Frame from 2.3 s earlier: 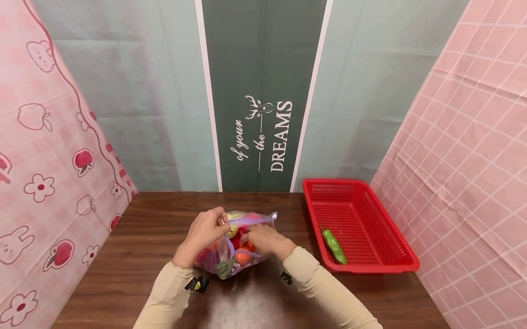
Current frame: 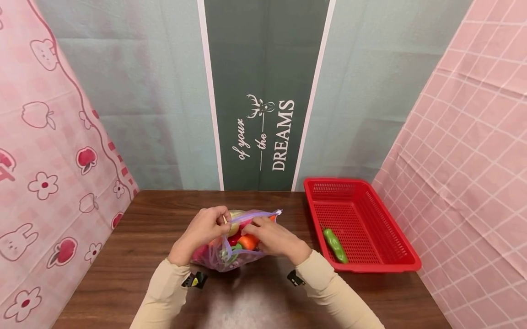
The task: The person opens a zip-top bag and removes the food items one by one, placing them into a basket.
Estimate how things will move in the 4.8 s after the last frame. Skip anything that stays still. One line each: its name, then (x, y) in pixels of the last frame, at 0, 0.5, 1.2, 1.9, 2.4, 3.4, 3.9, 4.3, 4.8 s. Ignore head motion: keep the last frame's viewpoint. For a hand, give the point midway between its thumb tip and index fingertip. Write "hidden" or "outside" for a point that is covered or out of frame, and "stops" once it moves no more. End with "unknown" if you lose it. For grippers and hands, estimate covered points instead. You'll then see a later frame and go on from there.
orange carrot with green top: (251, 240) (252, 239) (248, 245) (253, 238) (252, 236) (258, 229) (260, 219) (265, 212) (282, 208)
right hand: (253, 245) (256, 242) (248, 250) (256, 242) (255, 239) (258, 231) (267, 222) (272, 216) (283, 210)

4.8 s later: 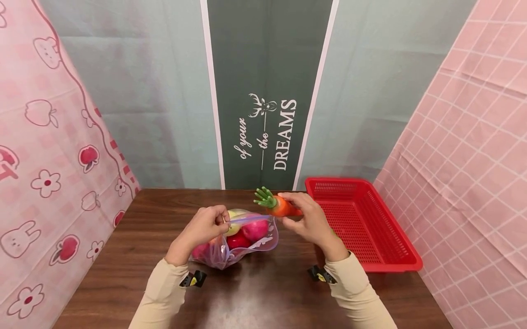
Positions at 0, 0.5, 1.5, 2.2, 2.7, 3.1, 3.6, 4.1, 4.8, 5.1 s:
orange carrot with green top: (284, 207) (298, 204) (325, 201) (336, 206) (336, 206) (339, 209) (341, 217) (344, 228) (351, 228) (351, 228)
right hand: (285, 209) (301, 206) (330, 204) (344, 209) (345, 210) (346, 212) (349, 222) (353, 232) (347, 211) (341, 211)

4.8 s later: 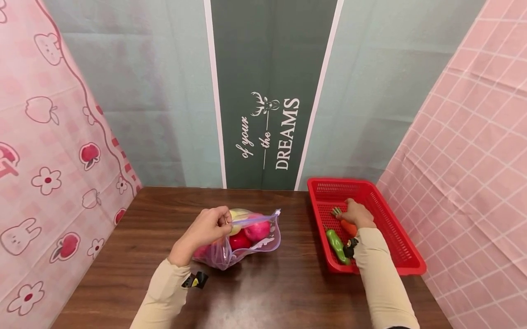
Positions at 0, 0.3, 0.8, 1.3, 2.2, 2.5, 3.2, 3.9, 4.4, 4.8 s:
right hand: (350, 212) (344, 212) (331, 211) (316, 217) (279, 228) (269, 233) (251, 236) (252, 232) stops

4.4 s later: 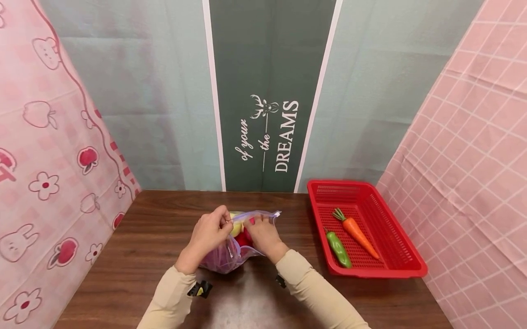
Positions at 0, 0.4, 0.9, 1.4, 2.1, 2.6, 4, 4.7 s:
round pink onion: (254, 228) (253, 229) (250, 237) (261, 236) (283, 224) (299, 215) (331, 202) (334, 214)
right hand: (255, 233) (255, 234) (250, 243) (263, 239) (289, 222) (307, 213) (342, 197) (343, 210)

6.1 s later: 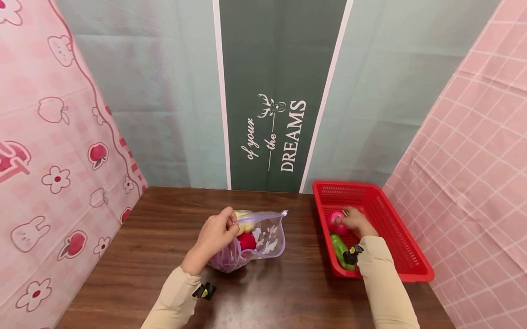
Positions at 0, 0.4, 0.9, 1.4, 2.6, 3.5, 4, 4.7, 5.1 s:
right hand: (345, 217) (345, 216) (332, 218) (316, 224) (264, 242) (243, 252) (239, 250) (236, 249) (238, 254)

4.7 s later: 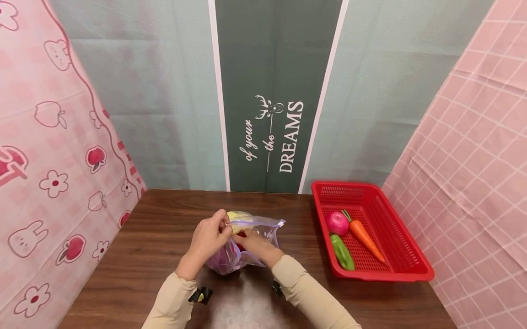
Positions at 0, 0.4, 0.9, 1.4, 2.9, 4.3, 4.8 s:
red bell pepper: (240, 242) (242, 247) (247, 248) (251, 248) (306, 230) (358, 235) (360, 242)
right hand: (235, 251) (238, 256) (247, 254) (254, 255) (318, 240) (369, 244) (370, 250)

